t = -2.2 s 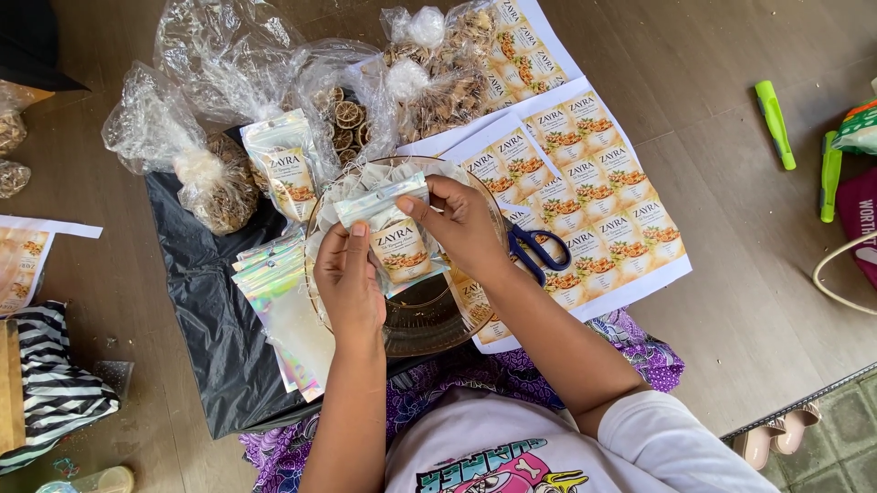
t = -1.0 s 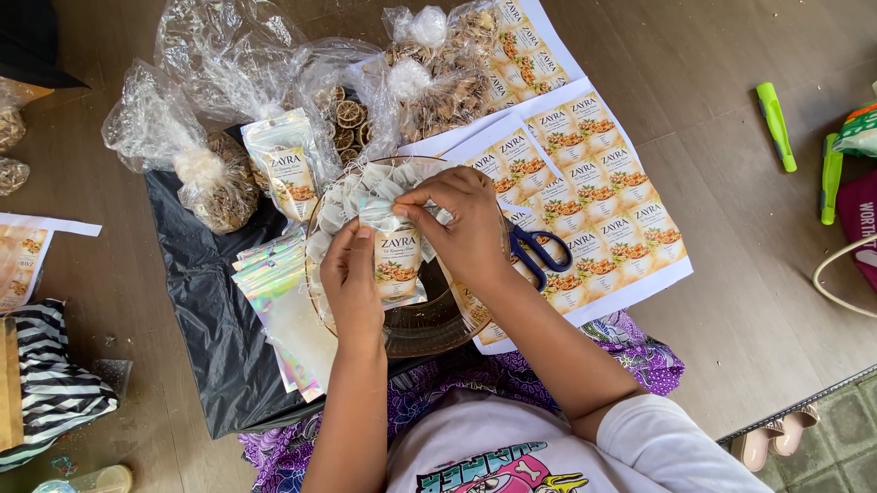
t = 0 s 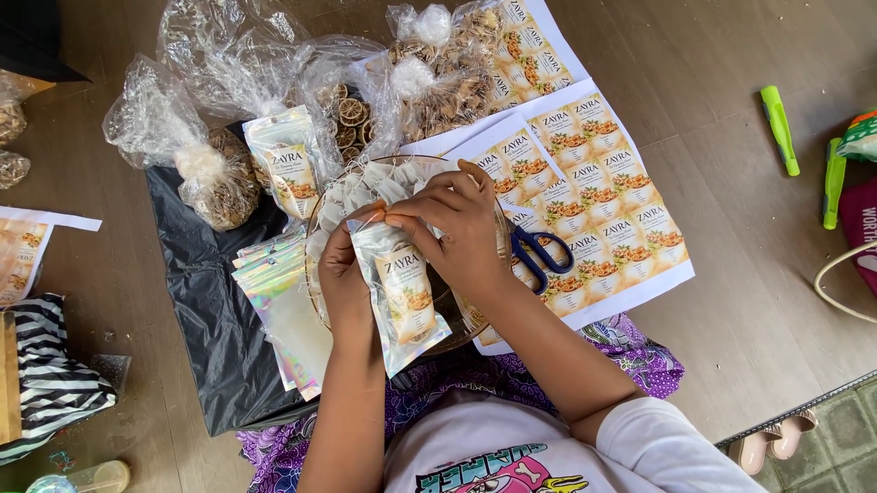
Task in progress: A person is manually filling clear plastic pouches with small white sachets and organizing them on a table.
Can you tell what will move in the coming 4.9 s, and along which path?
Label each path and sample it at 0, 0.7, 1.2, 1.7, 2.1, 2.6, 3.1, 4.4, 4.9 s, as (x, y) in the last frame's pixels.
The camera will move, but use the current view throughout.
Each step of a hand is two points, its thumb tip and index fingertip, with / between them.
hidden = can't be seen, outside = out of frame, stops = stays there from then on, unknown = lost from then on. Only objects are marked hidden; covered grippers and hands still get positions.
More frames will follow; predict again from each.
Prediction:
filled holographic pouch with ZAYRA label: (403, 289) (410, 298) (410, 264) (410, 265) (406, 257) (387, 255) (372, 245) (384, 244) (399, 248)
left hand: (375, 226)/(381, 213) (386, 234)/(387, 225) (401, 235)/(402, 215) (401, 240)/(404, 226) (386, 229)/(391, 215) (347, 231)/(369, 235) (330, 228)/(350, 234) (355, 228)/(376, 234) (363, 232)/(385, 225)
right hand: (390, 215)/(390, 214) (411, 210)/(401, 229) (414, 199)/(399, 208) (413, 202)/(400, 215) (390, 219)/(390, 223) (392, 226)/(378, 205) (372, 216)/(386, 132) (403, 215)/(386, 203) (393, 239)/(384, 220)

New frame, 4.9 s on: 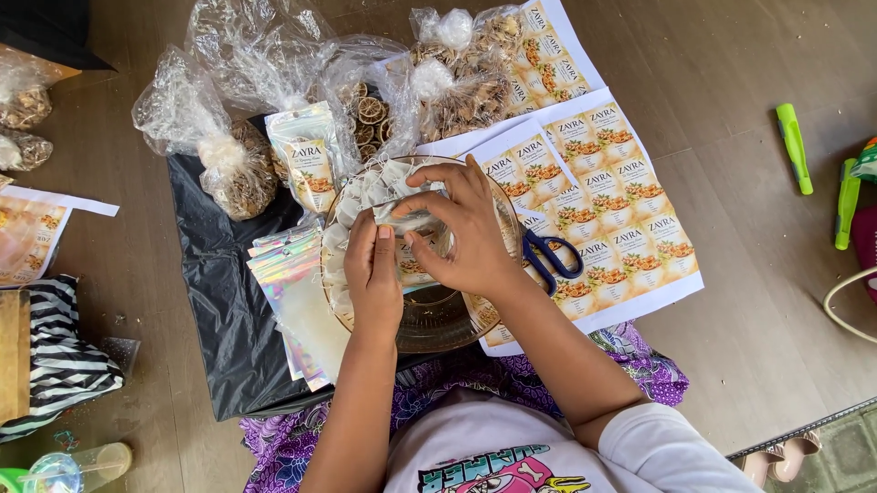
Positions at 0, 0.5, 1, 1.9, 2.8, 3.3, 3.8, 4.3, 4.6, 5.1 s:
left hand: (378, 229)/(400, 223) (398, 228)/(399, 202) (387, 225)/(388, 225) (381, 228)/(381, 223) (388, 225)/(387, 219) (376, 224)/(376, 222) (389, 227)/(388, 221) (382, 227)/(382, 224) (399, 227)/(391, 216) (390, 225)/(384, 219)
right hand: (408, 236)/(400, 218) (408, 232)/(404, 227) (400, 229)/(416, 222) (404, 238)/(413, 226) (410, 234)/(407, 226) (413, 236)/(414, 228) (422, 234)/(423, 229) (422, 230)/(428, 225) (428, 228)/(435, 230) (429, 240)/(429, 219)

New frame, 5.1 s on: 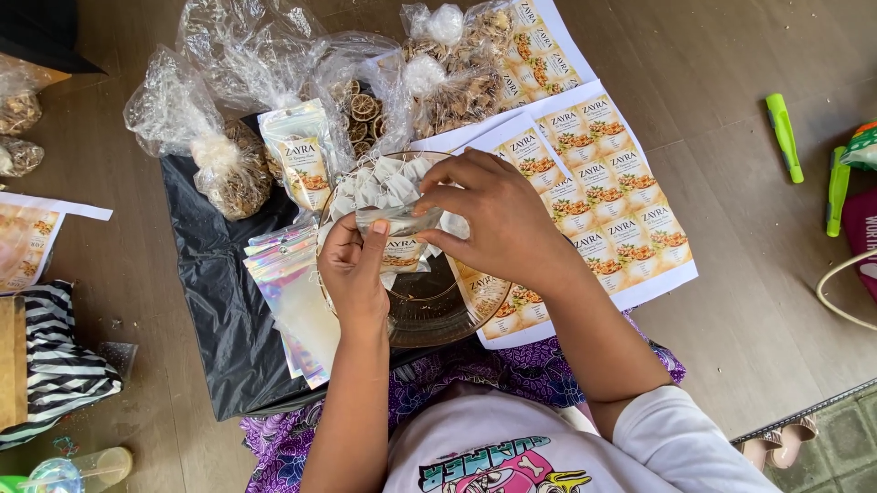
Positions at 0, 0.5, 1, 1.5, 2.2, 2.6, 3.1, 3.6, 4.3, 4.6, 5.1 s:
filled holographic pouch with ZAYRA label: (399, 240) (404, 242) (396, 247) (397, 230) (401, 235) (403, 240) (407, 238) (414, 220) (420, 227) (409, 212) (395, 209)
left hand: (384, 221)/(378, 214) (387, 224)/(387, 222) (373, 228)/(373, 231) (364, 220)/(364, 223) (396, 216)/(386, 211) (394, 218)/(390, 219) (358, 225)/(365, 211) (421, 237)/(415, 219) (437, 245)/(428, 230) (422, 249)/(412, 225) (396, 234)/(385, 209)
right hand: (423, 234)/(422, 213) (420, 236)/(404, 224) (411, 227)/(429, 224) (417, 214)/(436, 140) (404, 222)/(408, 171) (407, 217)/(412, 177) (435, 188)/(427, 148) (436, 188)/(441, 142) (444, 175)/(434, 197) (457, 173)/(434, 171) (417, 233)/(429, 207)

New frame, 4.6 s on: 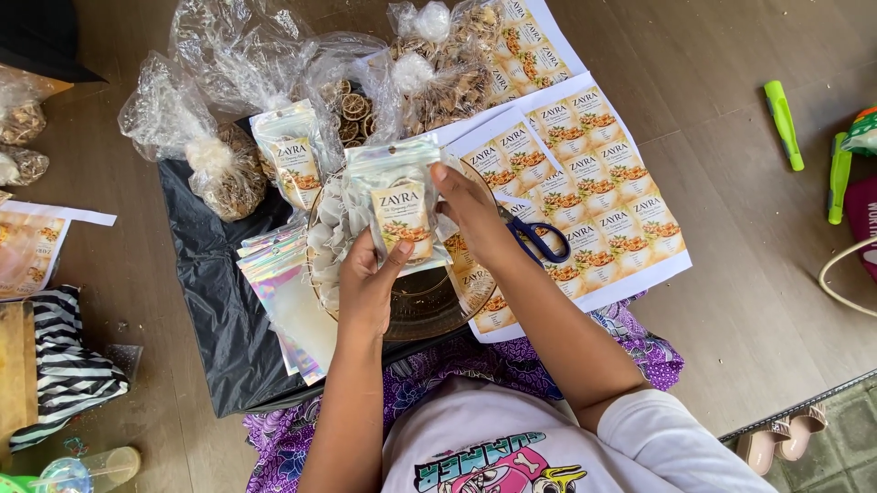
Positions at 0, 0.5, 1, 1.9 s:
filled holographic pouch with ZAYRA label: (397, 207) (384, 205) (380, 206) (212, 166)
left hand: (410, 243)/(401, 220) (384, 229)/(374, 204) (378, 227)/(362, 202) (221, 198)/(159, 170)
right hand: (441, 167)/(423, 166) (405, 227)/(417, 202) (416, 219)/(419, 200) (422, 201)/(418, 161)

